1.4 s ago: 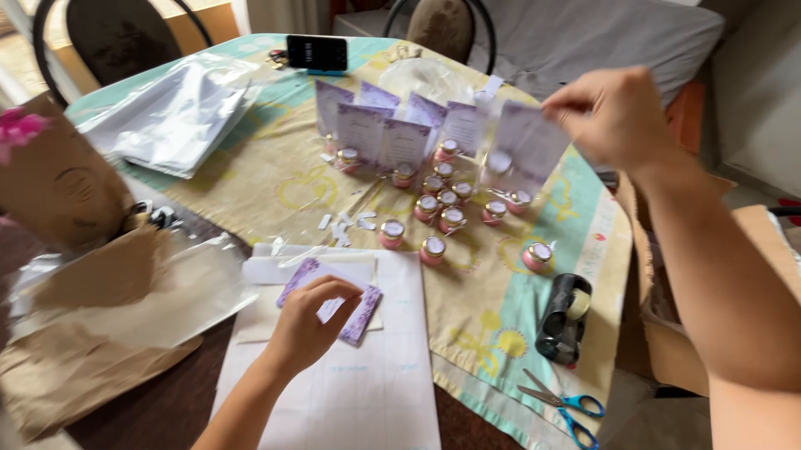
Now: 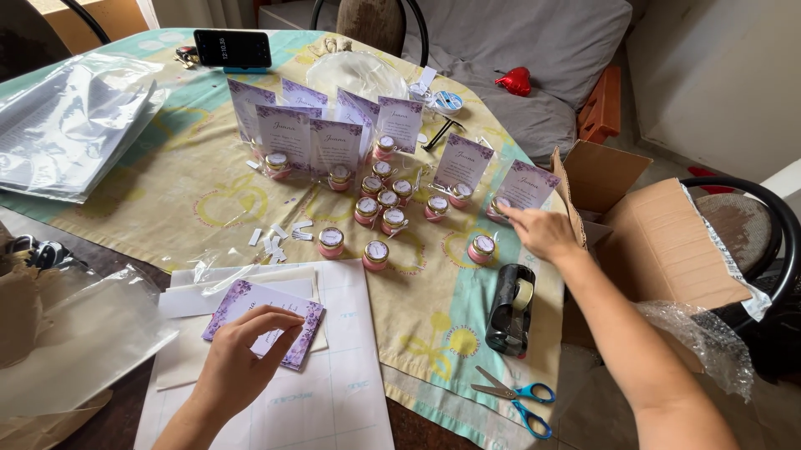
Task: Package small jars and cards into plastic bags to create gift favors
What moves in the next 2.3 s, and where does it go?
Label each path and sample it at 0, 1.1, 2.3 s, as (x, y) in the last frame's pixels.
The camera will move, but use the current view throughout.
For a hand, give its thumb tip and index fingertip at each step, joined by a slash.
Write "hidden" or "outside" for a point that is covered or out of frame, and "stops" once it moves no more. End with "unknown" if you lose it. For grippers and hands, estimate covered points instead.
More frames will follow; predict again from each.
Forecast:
left hand: (296, 331)/(302, 326) (307, 373)/(299, 340) (138, 352)/(141, 353)
right hand: (511, 222)/(497, 205) (423, 426)/(412, 415) (304, 367)/(300, 369)

